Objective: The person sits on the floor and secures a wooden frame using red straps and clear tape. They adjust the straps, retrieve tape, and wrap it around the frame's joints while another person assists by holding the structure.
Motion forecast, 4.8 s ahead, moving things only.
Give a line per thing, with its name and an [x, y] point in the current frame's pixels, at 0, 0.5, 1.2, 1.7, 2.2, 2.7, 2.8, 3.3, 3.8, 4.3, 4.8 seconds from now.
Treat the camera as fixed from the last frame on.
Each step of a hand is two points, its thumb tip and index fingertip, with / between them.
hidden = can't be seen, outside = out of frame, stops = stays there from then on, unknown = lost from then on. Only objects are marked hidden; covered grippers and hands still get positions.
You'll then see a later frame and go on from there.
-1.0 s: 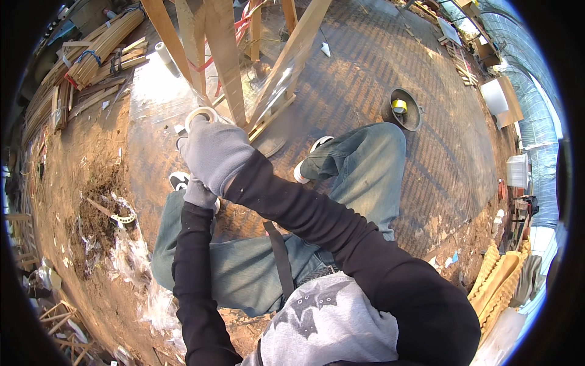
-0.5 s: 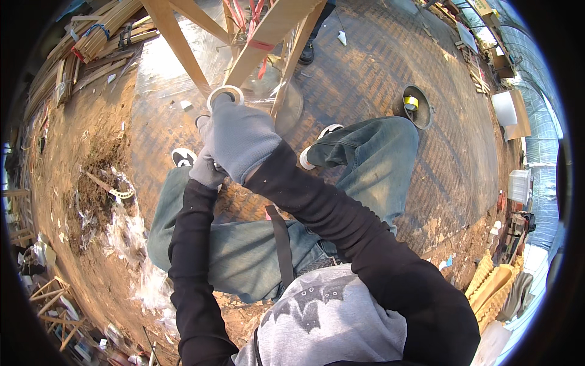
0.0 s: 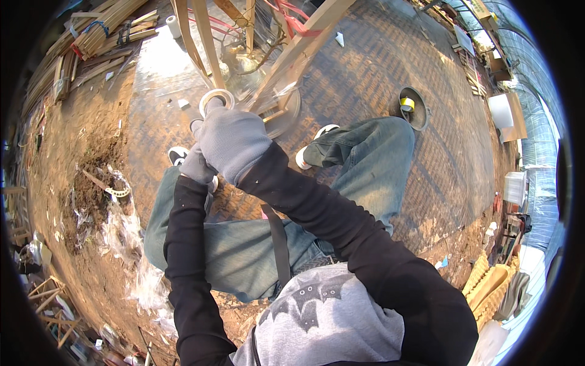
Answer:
roll of clear tape: [217, 103] [235, 104] [245, 130] [263, 143] [281, 128] [282, 126] [283, 127] [274, 124] [288, 122] [289, 123] [277, 126]
left hand: [223, 155]/[221, 136] [231, 162]/[232, 155] [240, 156]/[244, 151] [246, 162]/[255, 158] [262, 154]/[267, 150] [259, 147]/[263, 162] [256, 146]/[259, 164] [251, 146]/[255, 162] [265, 152]/[273, 158] [265, 150]/[272, 155] [255, 150]/[260, 161]
right hand: [197, 127]/[215, 111] [216, 127]/[233, 112] [230, 151]/[244, 143] [248, 166]/[261, 154] [265, 144]/[282, 135] [270, 143]/[279, 138] [268, 145]/[277, 142] [264, 146]/[272, 139] [273, 140]/[286, 139] [274, 138]/[288, 134] [275, 166]/[274, 154]

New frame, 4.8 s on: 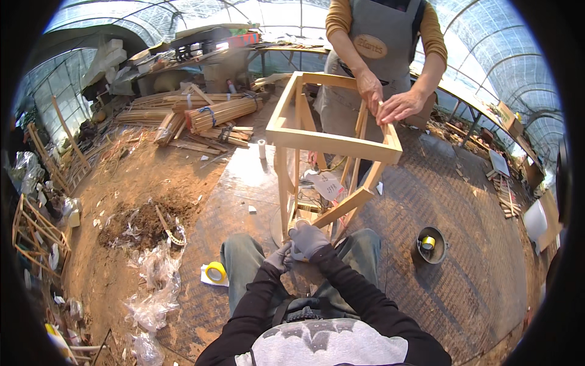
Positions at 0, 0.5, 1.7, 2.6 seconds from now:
roll of clear tape: [302, 226] [296, 226] [296, 223] [289, 225]
left hand: [288, 244]/[289, 251] [285, 243]/[287, 248] [286, 239]/[288, 244] [272, 248]/[274, 251]
right hand: [294, 247]/[296, 241] [287, 238]/[289, 235] [284, 228]/[292, 229] [277, 241]/[280, 238]

